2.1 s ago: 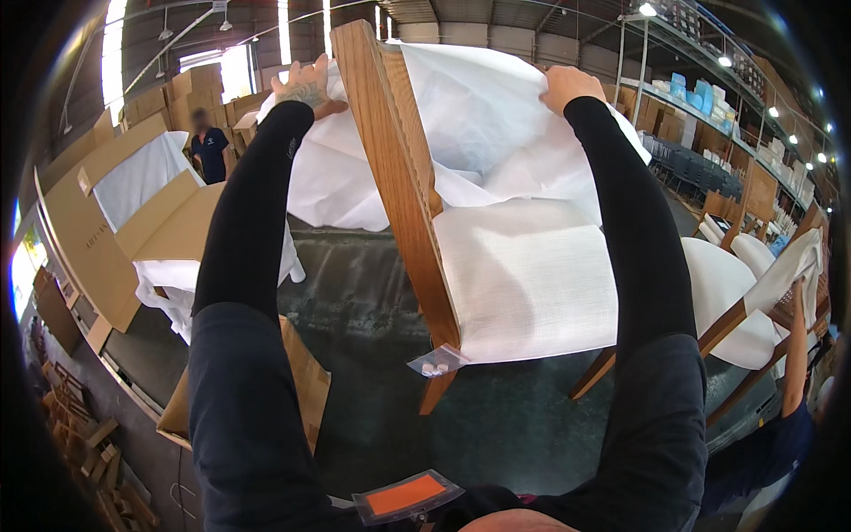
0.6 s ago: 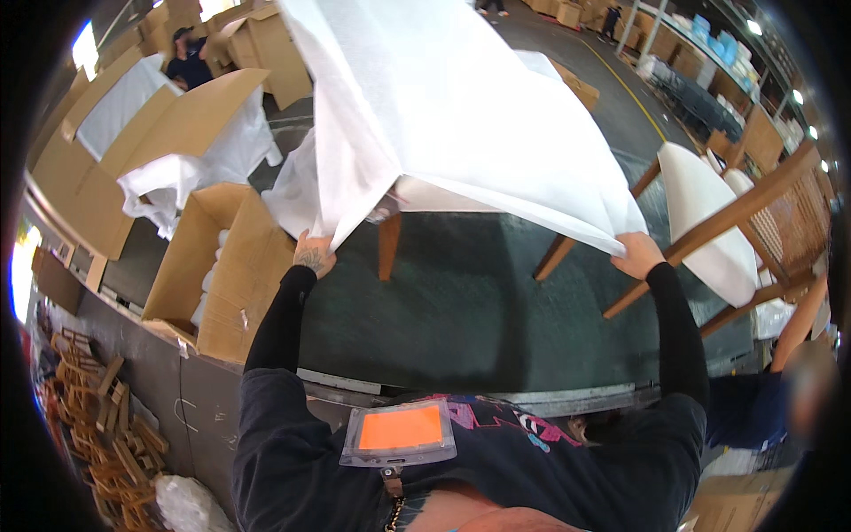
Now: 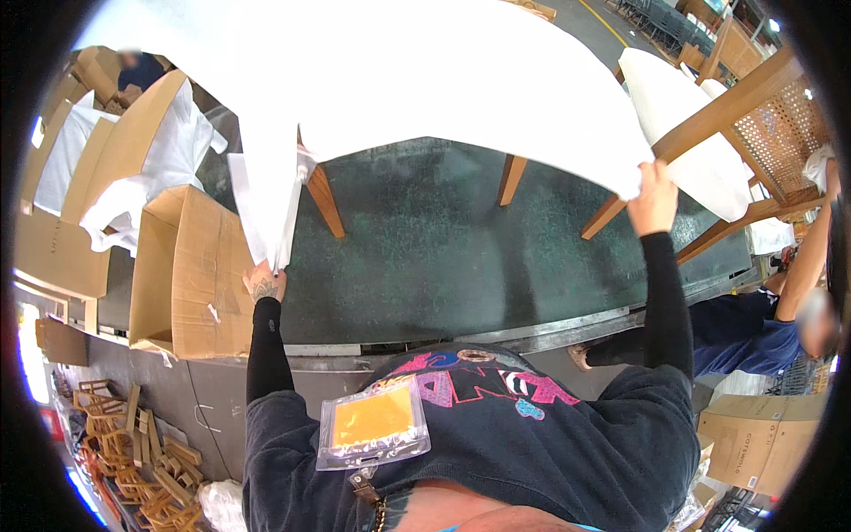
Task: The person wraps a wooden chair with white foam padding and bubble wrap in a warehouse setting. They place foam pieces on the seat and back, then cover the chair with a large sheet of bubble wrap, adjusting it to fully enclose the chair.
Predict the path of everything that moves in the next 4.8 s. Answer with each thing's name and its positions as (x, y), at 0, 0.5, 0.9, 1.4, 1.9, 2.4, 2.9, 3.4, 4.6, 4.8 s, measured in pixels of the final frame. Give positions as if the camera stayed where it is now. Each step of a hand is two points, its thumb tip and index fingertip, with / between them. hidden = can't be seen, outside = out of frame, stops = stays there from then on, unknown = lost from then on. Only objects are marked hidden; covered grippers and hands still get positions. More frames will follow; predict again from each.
wooden chair with white seat: (412, 100) (412, 100) (412, 100) (412, 100) (412, 100) (412, 100) (412, 100) (412, 100) outside outside
large white wrapping sheet: (412, 73) outside outside outside outside outside outside outside outside outside
white foam sleeve: hidden hidden hidden hidden hidden (164, 225) (345, 206) (505, 159) (516, 82) (545, 81)
white foam sleeve: hidden hidden hidden hidden hidden (174, 269) (315, 249) (276, 268) stops
left hand: (278, 268)/(271, 262) (335, 292)/(335, 286) (205, 242)/(197, 242) (216, 313)/(222, 317) (222, 284)/(216, 261) (164, 258)/(173, 239) (320, 254)/(303, 242) (325, 253)/(312, 256) (521, 15)/(516, 17) outside/(526, 4)
right hand: (640, 186)/(642, 168) (569, 243)/(568, 232) (477, 292)/(471, 276) (415, 316)/(410, 305) (384, 327)/(378, 321) (335, 277)/(336, 254) (408, 224)/(406, 216) (507, 194)/(507, 192) (464, 108)/(495, 82) (491, 95)/(519, 83)

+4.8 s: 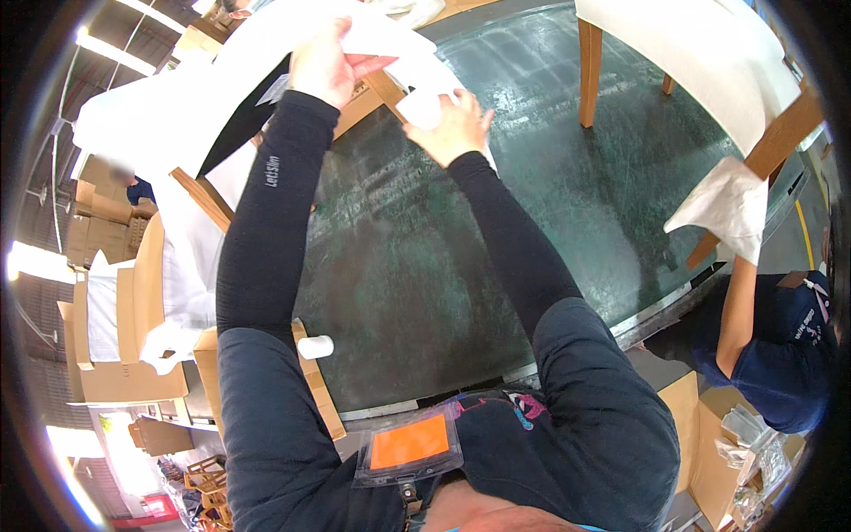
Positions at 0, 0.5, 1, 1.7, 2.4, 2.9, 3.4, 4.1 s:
wooden chair with white seat: (239, 86) (232, 106) (235, 106) (230, 111) (226, 112) (221, 136) (273, 80) (273, 80)
large white wrapping sheet: (226, 66) (306, 93) (299, 89) (282, 79) (220, 88) (174, 139) (256, 94) (200, 122)
white foam sleeve: (420, 109) (397, 210) (395, 208) (454, 165) (435, 144) (442, 155) (391, 167) (391, 167)
white foam sleeve: (315, 347) (315, 347) (315, 347) (315, 347) (315, 347) (315, 347) (315, 347) (361, 310)
left hand: (344, 14)/(361, 15) (238, 54)/(245, 67) (398, 123)/(420, 96) (387, 106)/(399, 98) (394, 106)/(381, 97) (411, 98)/(408, 85) (316, 278)/(290, 261) (267, 277)/(266, 273)
right hand: (408, 130)/(437, 94) (396, 228)/(407, 194) (394, 227)/(404, 201) (443, 188)/(464, 161) (427, 166)/(441, 140) (471, 157)/(439, 165) (475, 304)/(470, 300) (328, 335)/(333, 306)

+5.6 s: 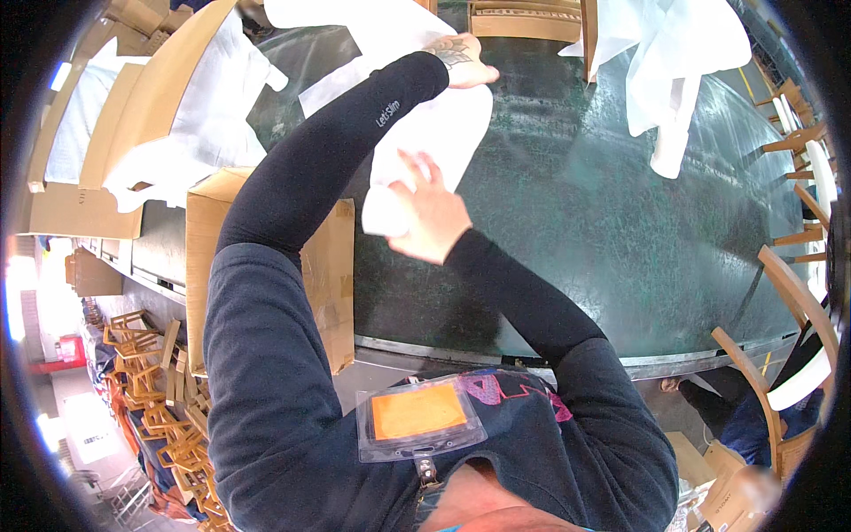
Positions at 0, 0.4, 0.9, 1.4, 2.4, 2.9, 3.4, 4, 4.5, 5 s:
wooden chair with white seat: (485, 20) (473, 15) (430, 33) (423, 21) (478, 5) (469, 47) (449, 37) (474, 61) (466, 46) (418, 84)
large white wrapping sheet: (425, 93) (434, 88) (408, 56) (401, 36) outside (430, 10) (425, 10) (445, 23) (468, 33) (414, 95)
white foam sleeve: (386, 210) (395, 167) (440, 206) (418, 183) (418, 187) (408, 222) stops
open cardboard box of foam sleeves: (273, 273) (273, 273) (273, 273) (273, 273) (273, 273) (252, 257) (277, 177) (470, 93) (749, 85) (749, 85)
left hand: (497, 71)/(469, 51) (465, 75)/(502, 41) (413, 62)/(405, 64) (415, 78)/(417, 70) (425, 144)/(429, 133) (268, 326)/(239, 320) (299, 192)/(290, 197) (191, 89)/(209, 62) outside (200, 161)/(176, 162)
right hand: (401, 233)/(401, 186) (389, 193)/(400, 154) (422, 221)/(437, 189) (404, 183)/(424, 164) (512, 176)/(513, 166) (526, 127)/(533, 93) (519, 135)/(527, 98) (511, 199)/(518, 158) (638, 108)/(609, 68) (518, 389)/(521, 372)

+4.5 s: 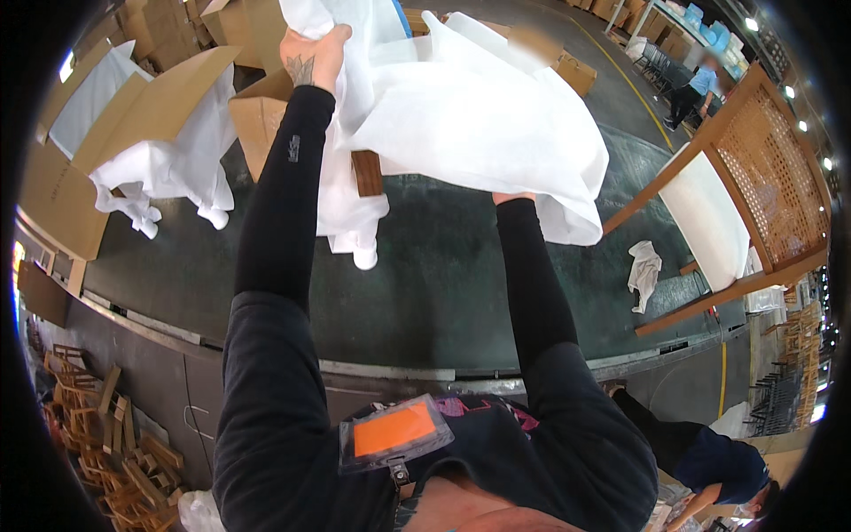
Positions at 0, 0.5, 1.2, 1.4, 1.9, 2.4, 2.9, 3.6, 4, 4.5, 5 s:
wooden chair with white seat: (425, 120) (422, 151) (440, 159) (419, 153) (394, 161) (402, 159) (434, 157) (416, 157) (452, 178) (452, 171) (414, 159)
large white wrapping sheet: (432, 106) (417, 133) (433, 137) (411, 132) (383, 152) (391, 150) (427, 145) (398, 151) (434, 172) (434, 163) (395, 154)
left hand: (350, 23)/(321, 19) (300, 117)/(278, 114) (300, 178)/(232, 146) (286, 175)/(221, 145) (280, 185)/(214, 150) (276, 182)/(210, 150) (269, 208)/(224, 184) (237, 252)/(215, 226) (239, 279)/(228, 258) (229, 290)/(227, 271) (228, 294)/(227, 283)
right hand: (543, 148)/(524, 125) (476, 362)/(476, 349) (657, 192)/(659, 196) (648, 174)/(666, 161) (498, 278)/(491, 233) (571, 158)/(572, 137) (566, 156)/(576, 119) unknown

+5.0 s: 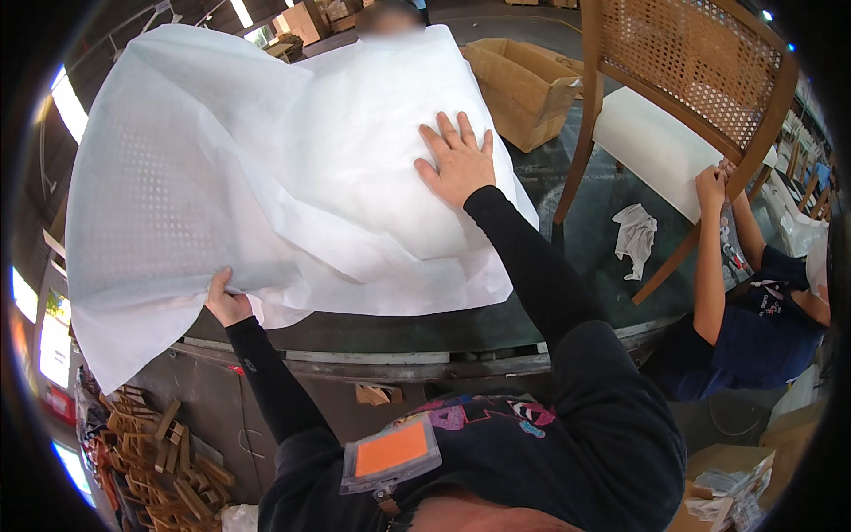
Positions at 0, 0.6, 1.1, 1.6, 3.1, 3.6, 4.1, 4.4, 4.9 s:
wooden chair with white seat: (319, 180) (319, 185) (317, 189) (312, 191) (375, 147) (322, 133) (268, 117) (204, 120) (190, 164)
large white wrapping sheet: (306, 180) (299, 188) (297, 193) (293, 195) (381, 136) (316, 127) (262, 109) (202, 119) (197, 182)

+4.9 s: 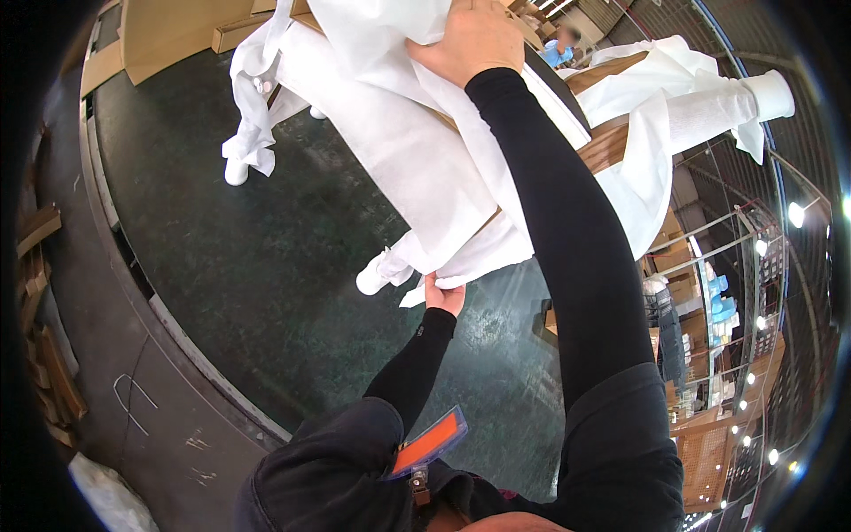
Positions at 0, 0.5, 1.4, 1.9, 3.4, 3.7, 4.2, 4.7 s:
wooden chair with white seat: (532, 120) (527, 135) (504, 111) stops
large white wrapping sheet: (492, 140) (485, 149) (506, 129) stops
wooden chair with white seat: (711, 446) (711, 446) (711, 446) (711, 446) (659, 480) (648, 493) (645, 486) (648, 442)
left hand: (426, 265)/(439, 254) (440, 229)/(442, 203) (349, 272)/(335, 240) (341, 493)/(338, 492) (653, 517)/(657, 507) (644, 520)/(646, 514) (646, 504)/(647, 491) (664, 434)/(656, 429)
right hand: (410, 40)/(454, 8) (458, 62)/(506, 50) (416, 436)/(426, 405) outside (638, 504)/(639, 494) (629, 521)/(624, 511) (616, 512)/(608, 502) (632, 459)/(616, 451)

